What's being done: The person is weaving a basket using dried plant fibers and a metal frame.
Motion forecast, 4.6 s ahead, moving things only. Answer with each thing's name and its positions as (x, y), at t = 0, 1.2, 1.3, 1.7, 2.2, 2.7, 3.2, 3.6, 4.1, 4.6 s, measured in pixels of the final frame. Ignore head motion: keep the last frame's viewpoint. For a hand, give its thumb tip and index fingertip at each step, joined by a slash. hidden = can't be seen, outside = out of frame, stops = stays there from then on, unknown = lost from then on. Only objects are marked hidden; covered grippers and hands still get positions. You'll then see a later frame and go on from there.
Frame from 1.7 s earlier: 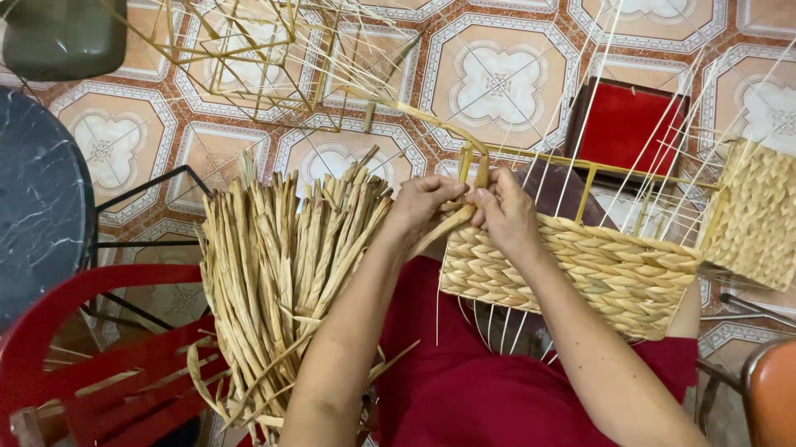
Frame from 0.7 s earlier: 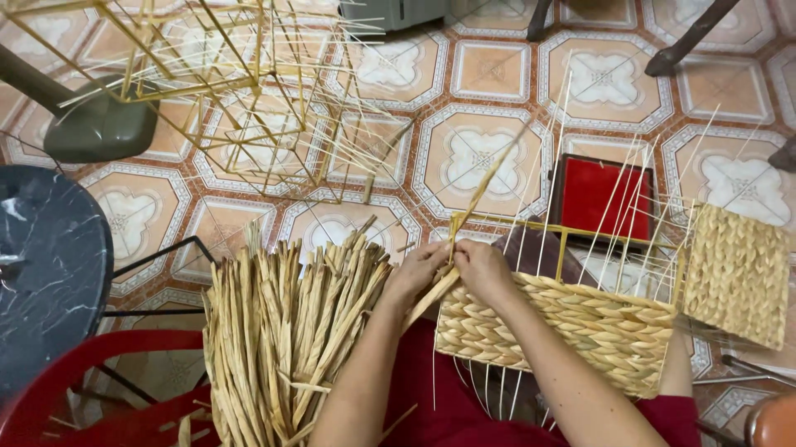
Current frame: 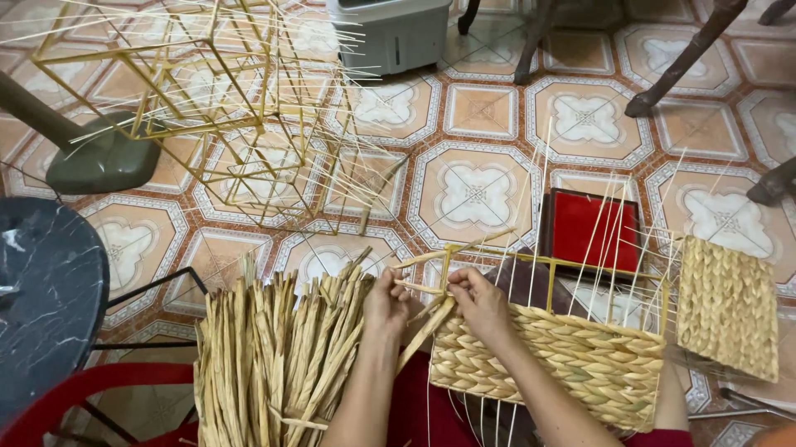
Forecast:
partly woven basket on metal frame: (551, 341) (549, 339) (548, 341) (548, 352) (550, 352) (552, 349) (556, 356) (553, 356) stops
dried fiber strand: (423, 335) (321, 365) (320, 349) (235, 369) (287, 314) (325, 279) (354, 340) (382, 367) (439, 394) (457, 387)
long dried fiber strand: (423, 258) (316, 268) (318, 266) (328, 230) (335, 232) (395, 237) (444, 245) (433, 244) (445, 263) (509, 321)
left hand: (391, 269)/(397, 272) (434, 348)/(424, 332) (431, 340)/(420, 323) (438, 323)/(429, 293) (427, 297)/(432, 290) (439, 290)/(439, 294) (441, 290)/(445, 293) (443, 311)/(444, 300) (437, 312)/(451, 296) (448, 298)/(450, 286)
right hand: (453, 288)/(453, 281) (419, 290)/(416, 285) (421, 291)/(416, 285) (423, 283)/(423, 281) (423, 278)/(423, 274) (436, 284)/(426, 279) (467, 285)/(465, 268) (461, 283)/(461, 268) (468, 310)/(460, 292) (511, 368)/(501, 355)

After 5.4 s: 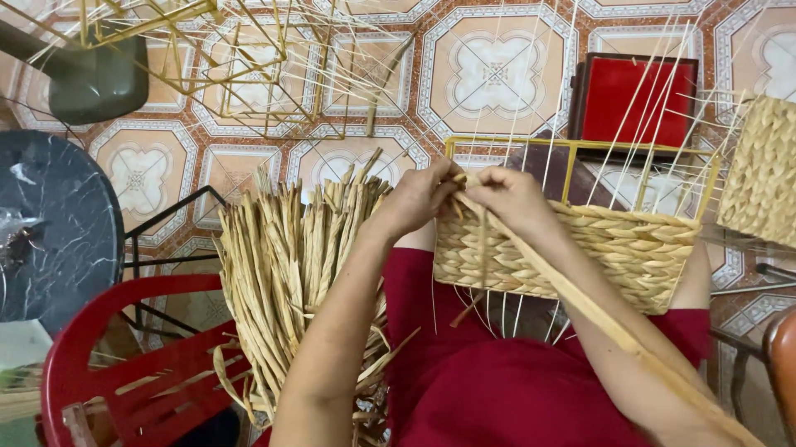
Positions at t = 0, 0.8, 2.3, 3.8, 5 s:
dried fiber strand: (483, 255) (541, 136) hidden (518, 246) (527, 261)
long dried fiber strand: (597, 317) (580, 318) (623, 176) (661, 193) (670, 316)
left hand: (457, 181)/(455, 174) (458, 166)/(453, 173) (469, 190)/(473, 189) (490, 188)/(495, 178) (493, 189)/(492, 186)
right hand: (471, 190)/(475, 194) (496, 178)/(484, 177) (485, 189)/(483, 171) (516, 195)/(532, 181) (507, 188)/(508, 188)

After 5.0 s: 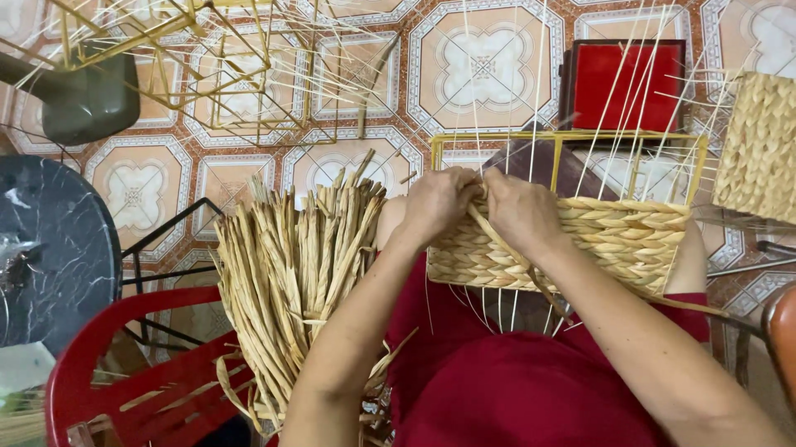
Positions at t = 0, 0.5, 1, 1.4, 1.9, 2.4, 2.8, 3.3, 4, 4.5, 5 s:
partly woven basket on metal frame: (560, 220) (555, 216) (554, 220) (555, 218) (552, 221) (550, 222) (550, 220) (549, 224) (544, 221) stops
dried fiber strand: (516, 255) (507, 242) (627, 234) (535, 145) (514, 163) (516, 197) (602, 199) (606, 204) (541, 226) (647, 235) (575, 149)
long dried fiber strand: (659, 299) (507, 193) (564, 202) (651, 229) (527, 231) (547, 241) (518, 211) (634, 169) (536, 193) (544, 194) (691, 243)
left hand: (476, 186)/(476, 184) (466, 181)/(473, 178) (465, 171)/(465, 174) (480, 183)/(471, 182) (478, 182)/(474, 183) (483, 178)/(485, 183) (473, 176)/(477, 150) (488, 183)/(479, 176) (506, 186)/(510, 186) (485, 164)/(490, 151) (506, 182)/(496, 179)
right hand: (490, 184)/(491, 184) (512, 198)/(525, 206) (498, 218)/(504, 221) (501, 185)/(496, 175) (518, 167)/(503, 169) (528, 206)/(551, 205) (528, 224)/(539, 220) (510, 184)/(509, 172) (555, 201)/(559, 191) (538, 229)/(546, 216) (539, 185)/(531, 177)

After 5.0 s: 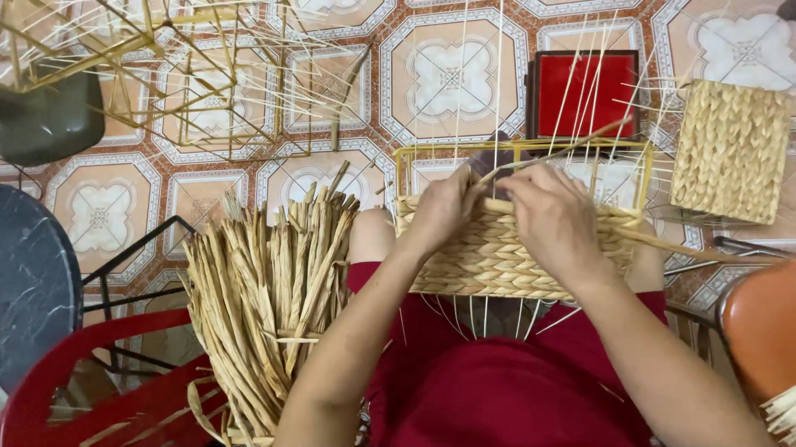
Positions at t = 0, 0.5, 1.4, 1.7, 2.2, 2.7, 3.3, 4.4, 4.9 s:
dried fiber strand: (547, 155) (497, 194) (572, 196) (575, 237) (580, 302) (616, 159) (511, 128) (514, 159) (548, 172)
long dried fiber strand: (659, 243) (607, 234) (527, 219) (532, 190) hidden hidden hidden (534, 198) (542, 205)
left hand: (483, 188)/(474, 186) (488, 184)/(481, 187) (480, 188)/(486, 155) (512, 208)/(510, 187) (508, 194)/(497, 196) (509, 219)/(491, 211) (495, 184)/(493, 180) (480, 173)/(483, 175) (376, 191)/(375, 176)
right hand: (514, 191)/(506, 183) (514, 181)/(501, 180) (538, 233)/(546, 220) (551, 196)/(549, 180) (521, 193)/(529, 204) (498, 167)/(504, 159) (528, 176)/(521, 155) (561, 178)/(551, 175) (594, 193)/(584, 191)

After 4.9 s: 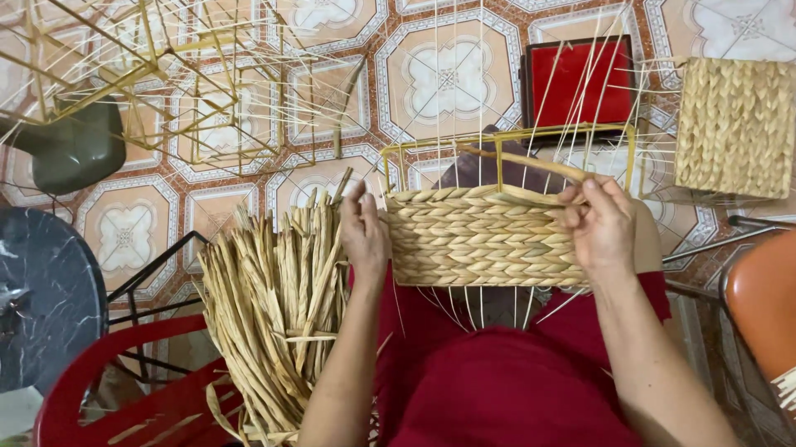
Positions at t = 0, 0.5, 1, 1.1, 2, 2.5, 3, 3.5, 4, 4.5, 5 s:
dried fiber strand: (535, 164) (592, 196) (573, 179) (569, 176) (533, 145) (540, 189) (554, 188) (554, 187) (555, 183) hidden hidden
long dried fiber strand: (535, 197) (679, 195) (640, 256) (646, 244) (544, 225) (566, 238) (555, 233) stops
dried fiber strand: hidden hidden hidden hidden hidden hidden hidden (305, 311) (374, 254) (509, 242) (757, 238)
left hand: (369, 195)/(367, 181) (388, 197)/(380, 184) (500, 180)/(502, 174) (504, 180)/(502, 175) (504, 188)/(502, 188) (522, 181)/(528, 181) (339, 225)/(341, 214) (314, 284)/(304, 286) (370, 265)/(377, 254) (476, 273)/(477, 250) (461, 238)/(465, 226)
right hand: (582, 181)/(572, 181) (649, 205)/(656, 194) (529, 209)/(534, 191) (531, 214)/(541, 199) (520, 176)/(519, 169) (549, 194)/(559, 187) (574, 199)/(588, 203) (581, 198)/(593, 202) (575, 193)/(583, 181) (605, 192)/(598, 190) outside

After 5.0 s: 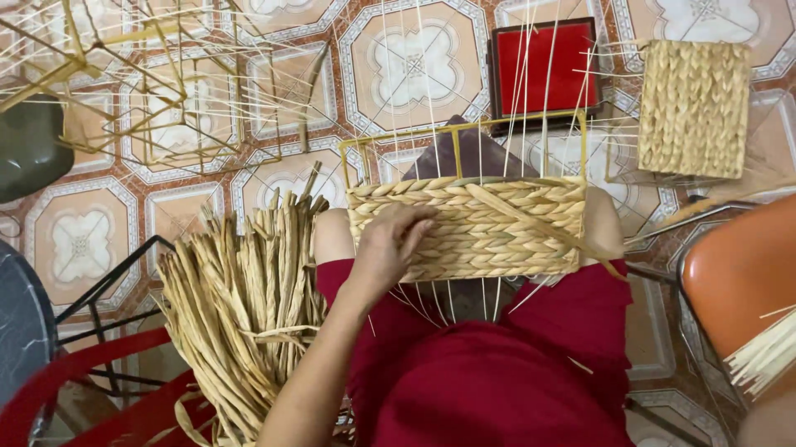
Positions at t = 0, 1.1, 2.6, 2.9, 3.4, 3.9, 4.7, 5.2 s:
long dried fiber strand: (541, 227) (519, 218) (538, 225) (560, 238) (565, 237) (647, 265) (601, 129) (560, 181)
dried fiber strand: (709, 205) (646, 213) (606, 175) (624, 183) (556, 172) (617, 162) (640, 225) (569, 234)
left hand: (430, 222)/(434, 210) (475, 195)/(469, 189) (484, 174)/(483, 177) (496, 177)/(493, 177) (476, 158)/(481, 162) (489, 158)/(486, 149) (508, 172)/(502, 171) (514, 178)/(513, 179)
right hand: (792, 129)/(779, 120) (489, 182)/(491, 176) (527, 139)/(520, 146) (531, 164)/(522, 148) (549, 190)/(558, 178) (517, 206)/(529, 182) (527, 157)/(524, 150) (559, 175)/(546, 157)

